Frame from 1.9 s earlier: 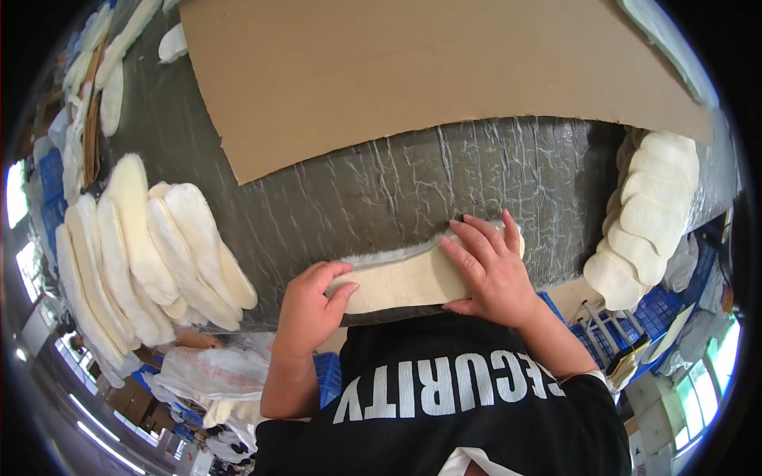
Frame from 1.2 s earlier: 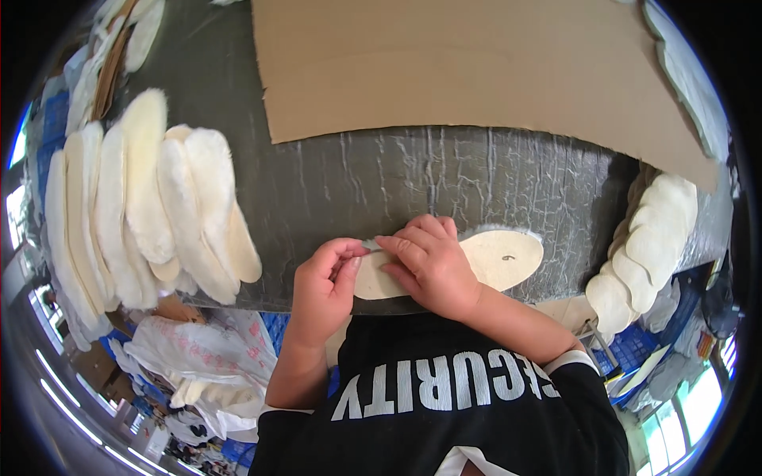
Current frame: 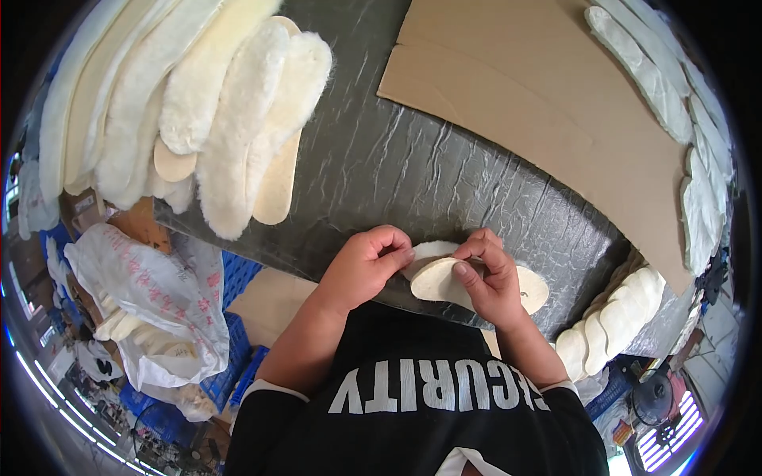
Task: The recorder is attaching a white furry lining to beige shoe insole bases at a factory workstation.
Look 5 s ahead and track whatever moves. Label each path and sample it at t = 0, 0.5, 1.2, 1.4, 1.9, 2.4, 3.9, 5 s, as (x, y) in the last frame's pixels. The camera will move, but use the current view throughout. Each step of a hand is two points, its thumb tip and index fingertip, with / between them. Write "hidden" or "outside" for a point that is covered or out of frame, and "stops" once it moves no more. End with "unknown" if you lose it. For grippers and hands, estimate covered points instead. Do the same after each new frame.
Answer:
beige insole base: (458, 283) (463, 281) (465, 280) (464, 280) (464, 284) (457, 292) (485, 311) hidden
white furry lining: (431, 250) (435, 246) (442, 246) (443, 245) (450, 246) (444, 275) (495, 337) (480, 260)
left hand: (408, 254)/(409, 256) (418, 244)/(422, 251) (426, 244)/(425, 254) (428, 245)/(427, 257) (423, 252)/(421, 257) (398, 281)/(388, 285) (472, 325)/(484, 273) (402, 238)/(401, 220)
right hand: (451, 269)/(455, 263) (458, 263)/(460, 257) (461, 260)/(464, 258) (461, 259)/(463, 256) (453, 263)/(462, 246) (435, 298)/(440, 273) (451, 257)/(425, 269) (421, 300)/(431, 238)

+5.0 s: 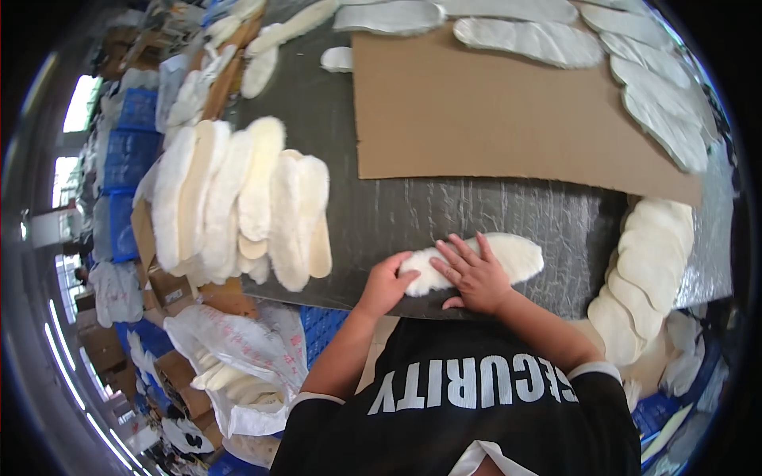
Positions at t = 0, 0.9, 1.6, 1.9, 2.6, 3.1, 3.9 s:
white furry lining: (470, 262) (278, 188) stops
white furry lining: (530, 40) (530, 40) (493, 113) (435, 229) (457, 271) (529, 287) (529, 287)
beige insole base: (614, 330) (614, 330) (614, 330) (614, 330) (614, 330) (613, 324) (597, 336)
left hand: (413, 267)/(411, 256) (393, 104)/(392, 102) (432, 169)/(437, 170) (376, 270)/(376, 269) (374, 289)/(377, 286) (376, 245)/(374, 243) (570, 316)/(604, 296)
right hand: (440, 310)/(431, 259) (501, 270)/(508, 255) (517, 266)/(518, 259) (486, 197)/(494, 191) (497, 226)/(492, 217) (581, 313)/(586, 308) (594, 363)/(595, 357)

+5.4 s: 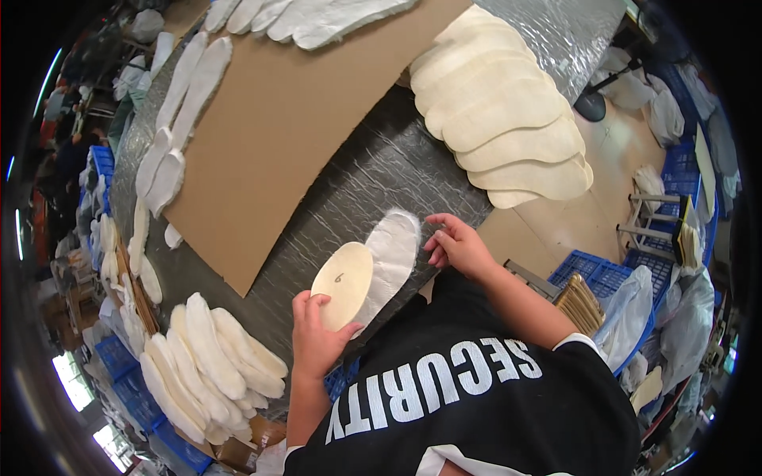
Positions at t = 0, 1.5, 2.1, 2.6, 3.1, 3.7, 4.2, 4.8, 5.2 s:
white furry lining: (388, 259) (410, 250) (411, 249) (412, 250) (412, 246) (394, 216) (364, 249) (351, 262) (320, 285)
beige insole base: (341, 289) (385, 261) (386, 262) (384, 263) (383, 263) (378, 266) (377, 273) (378, 277) (369, 270)
left hand: (358, 328)/(324, 303) (397, 306)/(362, 280) (396, 305)/(362, 279) (396, 305)/(363, 277) (391, 306)/(364, 274) (396, 302)/(370, 271) (361, 294)/(355, 292) (364, 288)/(359, 286) (341, 314)/(336, 304)
right hand: (435, 236)/(425, 219) (415, 241)/(396, 233) (414, 242)/(396, 233) (414, 240)/(396, 231) (413, 239)/(395, 232) (395, 291)/(364, 246) (406, 291)/(385, 240) (401, 308)/(364, 263) (372, 302)/(343, 277)

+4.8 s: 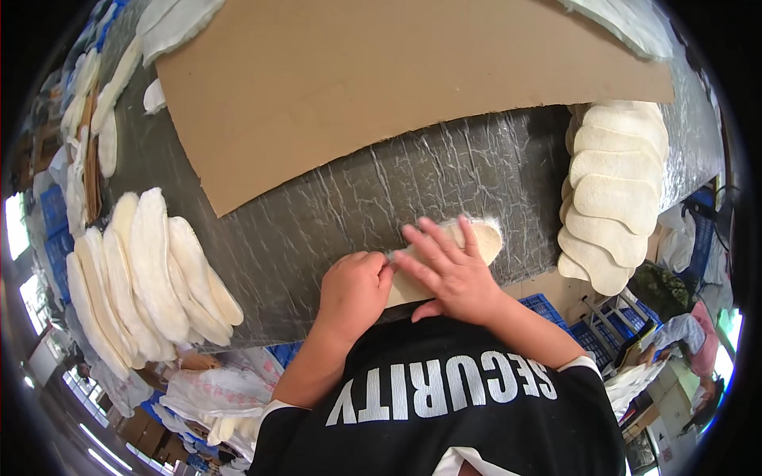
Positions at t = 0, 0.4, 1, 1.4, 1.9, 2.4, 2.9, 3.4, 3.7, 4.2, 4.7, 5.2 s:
white furry lining: (405, 250) (356, 258) (366, 258) (366, 258) (370, 256) (370, 259) (367, 263) (366, 272) (378, 272) (368, 274) (379, 268) (440, 314)
beige insole base: (417, 274) (418, 265) (417, 267) (420, 268) (424, 265) (427, 265) (425, 268) (434, 266) (416, 273) (418, 273) (415, 283) (438, 297)
left hand: (386, 270)/(380, 264) (346, 290)/(344, 273) (346, 256)/(343, 250) (348, 263)/(355, 259) (354, 271)/(363, 270) (355, 274)/(366, 273) (350, 282)/(350, 285) (363, 292)/(351, 286) (365, 291)/(351, 284) (367, 290)/(352, 279) (367, 284)/(356, 276) (397, 331)/(370, 283)
right hand: (417, 312)/(405, 246) (391, 293)/(376, 253) (385, 284)/(382, 274) (387, 273)/(389, 265) (391, 264)/(395, 256) (393, 264)/(395, 256) (389, 269)/(392, 258) (389, 276)/(394, 271) (394, 294)/(391, 263) (389, 289)/(395, 274) (404, 286)/(407, 266) (424, 273)/(418, 291)

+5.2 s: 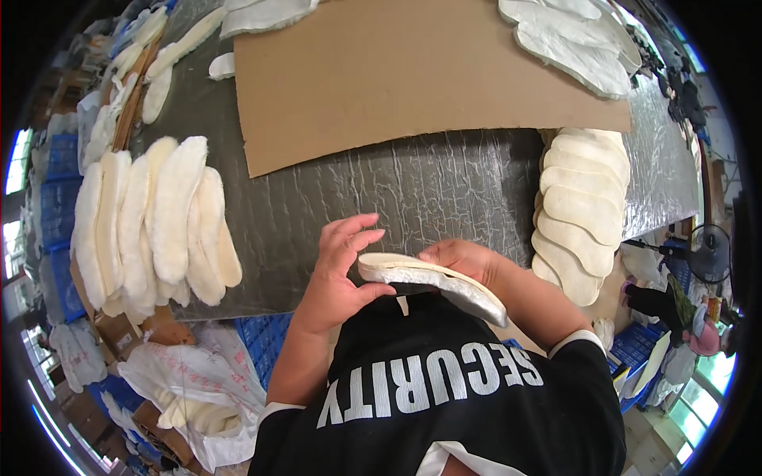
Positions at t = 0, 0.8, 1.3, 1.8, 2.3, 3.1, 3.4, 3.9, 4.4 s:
white furry lining: (431, 283) (452, 304) (424, 295) (434, 309) (431, 312) (419, 311) (422, 317) stops
beige insole base: (431, 268) (454, 286) (427, 276) (423, 292) (418, 298) (417, 293) (415, 297) (409, 298) (407, 297)
left hand: (394, 291)/(382, 233) (409, 297)/(407, 257) (405, 292)/(399, 274) (407, 303)/(408, 295) (404, 307)/(403, 302) (398, 296)/(397, 292) (400, 305)/(396, 298) (391, 317)/(386, 298) (390, 309)/(389, 306)
right hand: (418, 254)/(410, 272) (409, 289)/(404, 299) (442, 309)/(426, 287) (413, 290)/(416, 297) (411, 297)/(415, 301) (432, 323)/(417, 299) (422, 308)/(422, 297) stops

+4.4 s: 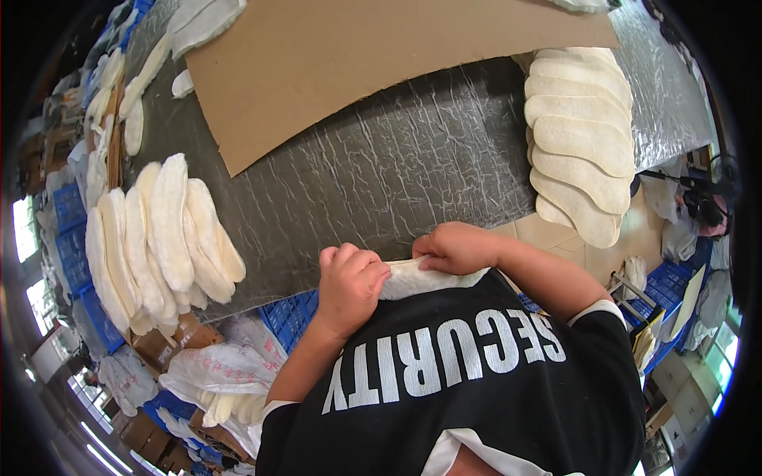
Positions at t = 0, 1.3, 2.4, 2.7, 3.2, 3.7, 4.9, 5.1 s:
white furry lining: (419, 280) (417, 267) (408, 260) (409, 261) (408, 263) (397, 270) stops
beige insole base: (402, 262) hidden hidden hidden hidden (372, 254) stops
left hand: (386, 277)/(384, 273) (378, 270)/(375, 265) (372, 261)/(367, 255) (371, 268)/(368, 262) (366, 253)/(364, 249) (361, 276)/(357, 254) (353, 270)/(347, 266) (354, 271)/(352, 269)
right hand: (423, 273)/(421, 263) (388, 259)/(395, 259) (379, 248)/(386, 246) (380, 257)/(382, 249) (378, 248)/(381, 248) (391, 264)/(389, 259) stops

